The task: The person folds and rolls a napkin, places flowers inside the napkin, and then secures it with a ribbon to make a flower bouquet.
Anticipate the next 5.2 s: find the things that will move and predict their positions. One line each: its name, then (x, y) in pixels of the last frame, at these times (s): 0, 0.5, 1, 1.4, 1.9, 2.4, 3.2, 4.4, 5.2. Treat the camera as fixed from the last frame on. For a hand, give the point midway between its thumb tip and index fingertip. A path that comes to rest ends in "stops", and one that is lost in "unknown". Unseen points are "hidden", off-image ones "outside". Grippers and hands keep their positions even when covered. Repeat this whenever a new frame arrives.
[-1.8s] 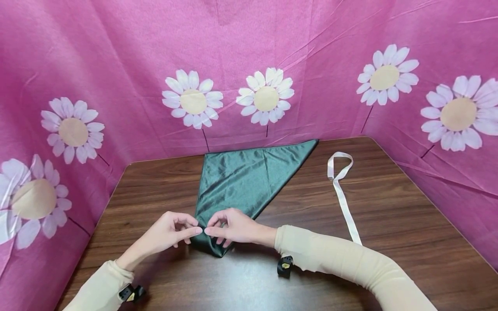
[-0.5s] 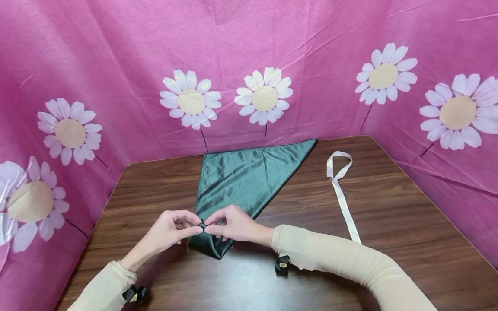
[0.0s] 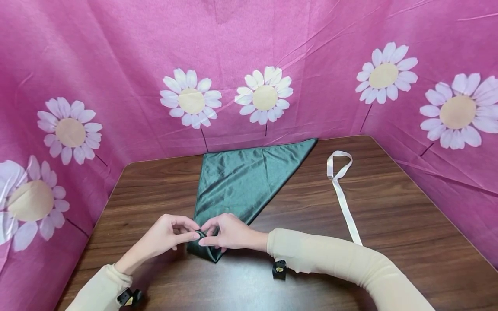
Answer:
left hand: (202, 237) (202, 241) (200, 248) (197, 244) (197, 246) (201, 252) (204, 250) (200, 252) (205, 254)

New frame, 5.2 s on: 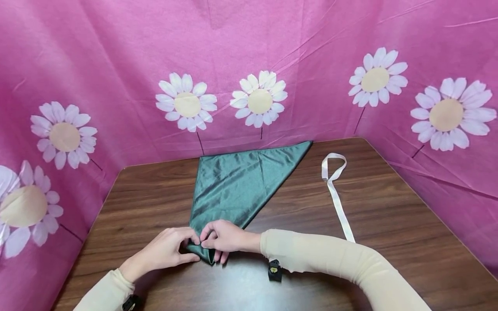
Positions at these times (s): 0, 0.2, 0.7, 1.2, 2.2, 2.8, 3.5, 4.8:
left hand: (201, 257) (202, 257) (203, 255) (205, 252) (203, 249) (203, 250) (205, 253) (207, 239)
right hand: (205, 248) (204, 249) (205, 254) (206, 253) (209, 253) (208, 255) (212, 251) (214, 244)

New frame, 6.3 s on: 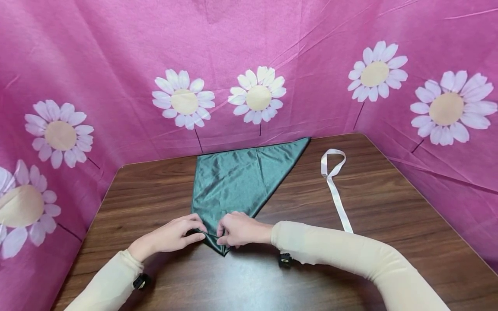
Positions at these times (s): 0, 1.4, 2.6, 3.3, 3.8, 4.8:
left hand: (209, 239) (212, 238) (215, 237) (217, 234) (213, 230) (223, 233)
right hand: (221, 243) (224, 241) (226, 244) (229, 242) (231, 237) (237, 237)

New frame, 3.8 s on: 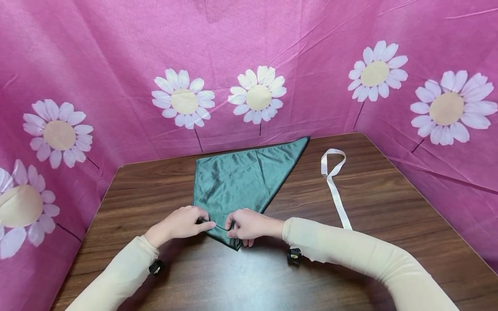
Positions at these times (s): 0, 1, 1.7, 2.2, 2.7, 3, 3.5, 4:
left hand: (213, 230) (223, 233) (229, 233) (227, 227) (223, 224) (222, 224) (222, 225) (230, 234)
right hand: (231, 237) (237, 237) (240, 240) (238, 235) (241, 235) (244, 236) (247, 236) (248, 237)

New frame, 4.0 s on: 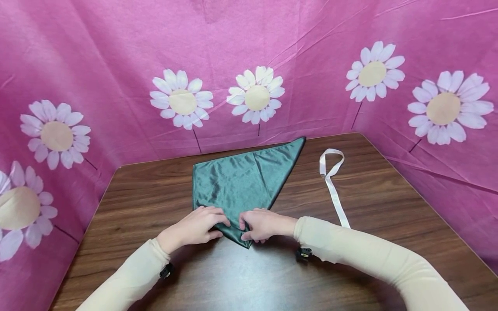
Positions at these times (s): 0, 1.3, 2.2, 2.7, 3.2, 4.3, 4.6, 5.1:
dark green satin napkin: (238, 187) (242, 190) (243, 190) (244, 190) (244, 192) (246, 194) stops
left hand: (229, 234) (240, 231) (237, 233) (240, 231) (240, 231) (248, 233) (246, 231) (247, 238)
right hand: (247, 238) (249, 240) (255, 235) (260, 236) stops

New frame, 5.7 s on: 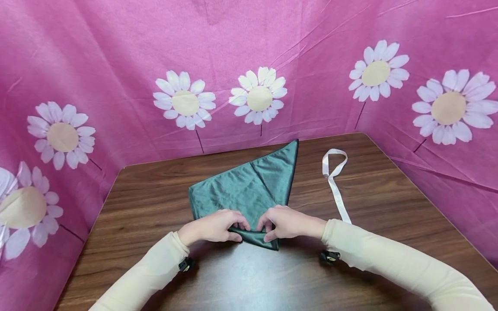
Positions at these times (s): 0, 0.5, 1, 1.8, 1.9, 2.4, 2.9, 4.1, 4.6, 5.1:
left hand: (250, 238) (257, 238) (258, 239) (261, 234) (261, 234) (260, 236) (266, 234) (268, 233) (270, 230) (272, 230)
right hand: (267, 239) (270, 244) (274, 243) (275, 233) (276, 233) (281, 234) (279, 239) (285, 227) stops

